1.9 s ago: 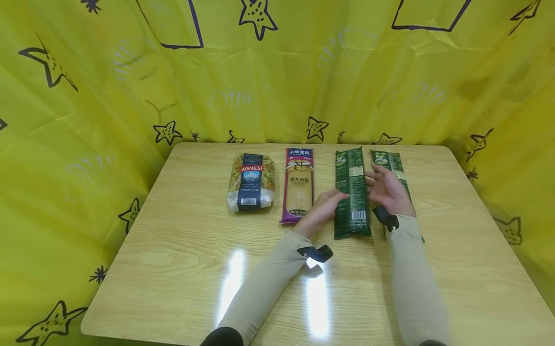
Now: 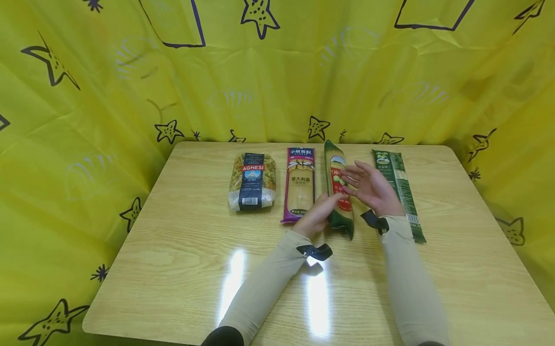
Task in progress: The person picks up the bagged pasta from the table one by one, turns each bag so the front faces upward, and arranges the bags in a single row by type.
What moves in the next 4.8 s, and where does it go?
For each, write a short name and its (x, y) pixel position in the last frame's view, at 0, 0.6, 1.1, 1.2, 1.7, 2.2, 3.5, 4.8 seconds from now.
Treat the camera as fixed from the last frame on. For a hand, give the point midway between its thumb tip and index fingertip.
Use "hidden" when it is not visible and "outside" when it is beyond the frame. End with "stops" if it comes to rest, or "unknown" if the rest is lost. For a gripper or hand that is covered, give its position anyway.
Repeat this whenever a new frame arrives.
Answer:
right hand: (353, 163) (364, 165) (359, 171) (357, 171) (360, 169) (363, 165) (364, 166) unknown

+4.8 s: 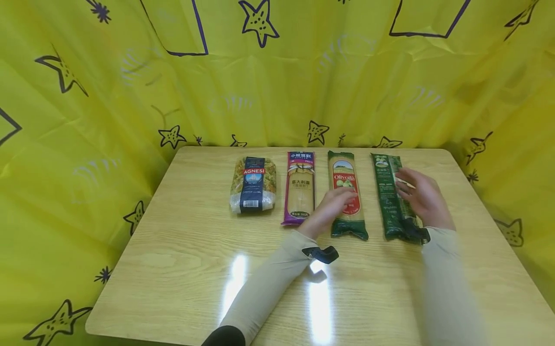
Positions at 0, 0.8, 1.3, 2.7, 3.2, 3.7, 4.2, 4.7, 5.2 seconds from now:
green Olivoila spaghetti bag: (394, 195) (394, 195) (394, 195) (394, 197) (398, 199) (409, 200) (403, 198) (395, 195) (389, 192)
left hand: (360, 191) (387, 205) (399, 212) (401, 214) (405, 216) (412, 220) (407, 219) (403, 218) (399, 218)

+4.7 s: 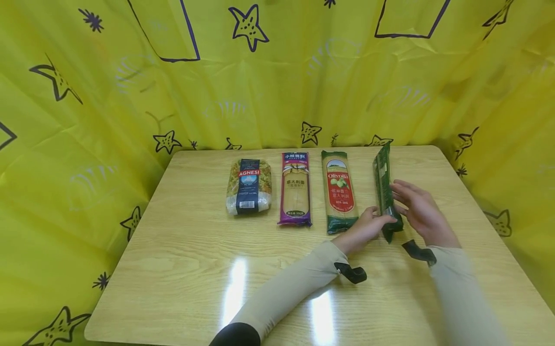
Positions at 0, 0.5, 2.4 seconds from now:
green Olivoila spaghetti bag: (387, 190) (381, 188) (375, 192)

